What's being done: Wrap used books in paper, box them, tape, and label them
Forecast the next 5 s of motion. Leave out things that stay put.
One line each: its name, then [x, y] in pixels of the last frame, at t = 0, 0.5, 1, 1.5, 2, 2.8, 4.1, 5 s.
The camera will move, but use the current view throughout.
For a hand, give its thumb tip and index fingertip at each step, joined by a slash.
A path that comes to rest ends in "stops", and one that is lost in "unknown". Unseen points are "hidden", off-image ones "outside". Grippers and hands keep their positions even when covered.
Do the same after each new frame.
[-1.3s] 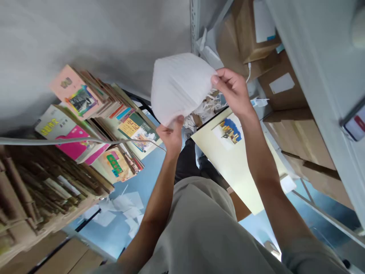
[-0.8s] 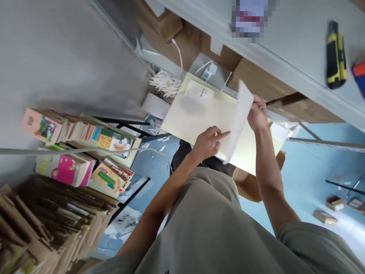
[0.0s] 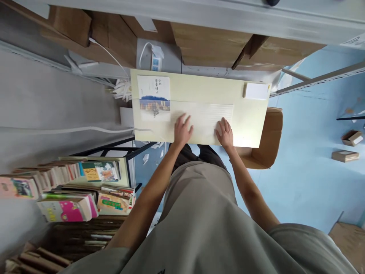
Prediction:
translucent white wrapping sheet: [191, 120] [189, 123] [189, 122] [191, 121] [223, 114] [190, 121] [196, 120] [188, 119]
white book with blue skyline cover: [154, 98] [154, 98] [159, 98] [157, 84] [196, 107] [198, 118] [197, 118] [188, 119]
left hand: [192, 127]/[191, 117] [164, 123]/[165, 118] [151, 99]/[142, 92] [146, 78]/[142, 83] [181, 102]/[176, 103] [186, 115]/[184, 113] [192, 116]/[183, 111] [195, 130]/[195, 123]
right hand: [216, 130]/[218, 121] [169, 121]/[171, 128] [171, 121]/[173, 129] [170, 118]/[173, 129] [220, 117]/[209, 123] [229, 126]/[231, 126] [206, 112]/[209, 115] [188, 103]/[196, 106]

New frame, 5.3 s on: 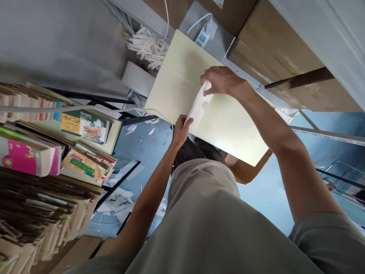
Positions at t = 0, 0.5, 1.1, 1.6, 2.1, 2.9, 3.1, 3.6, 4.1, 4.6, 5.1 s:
translucent white wrapping sheet: [195, 105] [189, 110] [191, 105] [188, 103] [213, 113] [213, 117] [213, 117] [213, 117] [216, 114] stops
white book with blue skyline cover: [198, 105] [190, 110] [191, 105] [187, 103] [215, 114] [216, 117] stops
yellow and black utility knife: outside outside outside outside outside outside outside [292, 85] [211, 112] [207, 101] [205, 102]
left hand: [192, 116]/[187, 122] [176, 111]/[173, 118] [178, 105]/[179, 98] [175, 98]/[177, 95] [199, 107]/[199, 102] outside outside [197, 107]/[202, 99] [195, 112]/[202, 103] [195, 102]/[204, 98] [195, 102]/[205, 96]
right hand: [198, 97]/[201, 87] [182, 92]/[185, 85] [200, 114]/[205, 116] [192, 106]/[198, 107] [223, 118]/[227, 119] outside outside [308, 98]/[298, 84] [209, 114]/[213, 111] [206, 106]/[210, 100] [207, 110]/[206, 103]

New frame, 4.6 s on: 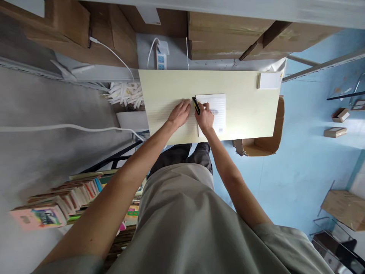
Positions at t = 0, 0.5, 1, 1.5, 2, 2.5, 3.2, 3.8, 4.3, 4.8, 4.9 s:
translucent white wrapping sheet: [212, 111] [212, 113] [210, 116] [211, 115] [224, 120] [224, 120] [214, 115] [253, 103] [296, 98] [261, 102] [250, 99]
white book with blue skyline cover: [213, 113] [213, 113] [213, 113] [213, 113] [213, 113] [213, 113] [210, 115] [242, 101] [274, 94] [249, 100] [241, 98]
yellow and black utility knife: [196, 106] [195, 108] [198, 129] [206, 138] [290, 44] outside outside stops
left hand: [187, 114]/[192, 104] [187, 113]/[193, 103] [193, 114]/[194, 104] [191, 118]/[191, 106] [251, 68]/[257, 51] [259, 36]/[265, 16] unknown
right hand: [199, 111]/[198, 103] [201, 114]/[197, 108] [202, 133]/[198, 129] [211, 143]/[206, 138] [291, 56]/[291, 37] outside [220, 114]/[220, 114] [255, 107]/[245, 104] [288, 100]/[267, 91] [245, 103]/[235, 112] [247, 99]/[241, 112]

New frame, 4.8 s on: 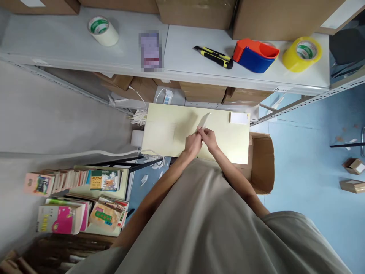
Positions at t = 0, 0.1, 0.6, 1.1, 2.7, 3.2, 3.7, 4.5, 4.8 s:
translucent white wrapping sheet: [201, 124] [200, 123] [198, 127] [197, 127] [160, 128] [158, 122] [161, 121] stops
white book with blue skyline cover: [201, 124] [200, 123] [198, 127] [195, 127] [161, 128] [159, 122] stops
right hand: [196, 125]/[197, 133] [199, 123]/[201, 134] [220, 121]/[211, 126] [211, 124]/[207, 130] [169, 128]/[170, 125] [164, 124]/[171, 123] [134, 152]/[140, 149] outside outside

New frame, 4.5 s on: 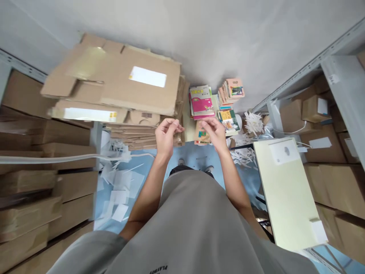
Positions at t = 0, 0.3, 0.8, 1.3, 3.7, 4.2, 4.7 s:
brown cardboard box with white label: [114, 75] [129, 78] [138, 45] [266, 120] [294, 195] [298, 192] [301, 191]
left hand: [178, 118]/[176, 126] [132, 118]/[133, 113] [131, 120]/[136, 112] [190, 100]/[205, 104] [333, 181]/[318, 178] [339, 183]/[329, 173] [335, 188]/[331, 180]
right hand: [202, 121]/[202, 122] [167, 93]/[175, 101] [187, 76]/[193, 82] [292, 183]/[288, 180] [345, 232]/[328, 218] outside/[363, 228] outside/[356, 221]

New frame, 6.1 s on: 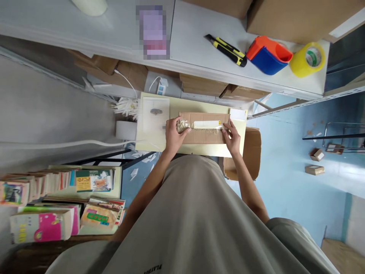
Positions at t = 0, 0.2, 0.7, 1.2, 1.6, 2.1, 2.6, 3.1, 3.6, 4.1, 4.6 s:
orange and blue tape dispenser: [269, 56] [269, 56] [265, 55] [234, 106] [207, 125] [189, 129] [181, 136] [179, 146] [184, 135] [186, 134] [186, 134]
left hand: [187, 129]/[181, 119] [190, 126]/[185, 116] [237, 88]/[243, 77] [223, 124]/[220, 119] [198, 137]/[195, 128] [169, 139]/[172, 127] [163, 139]/[170, 132] [163, 136]/[172, 142] [175, 125]/[174, 132] [186, 128]/[186, 129] [185, 131]/[182, 123]
right hand: [223, 130]/[222, 125] [225, 128]/[225, 122] [260, 60]/[268, 50] [230, 120]/[229, 115] [203, 137]/[207, 128] [190, 143]/[198, 126] [185, 149]/[195, 133] [175, 151]/[195, 146] [173, 141]/[204, 141] [177, 138]/[200, 139] [178, 137]/[201, 139]

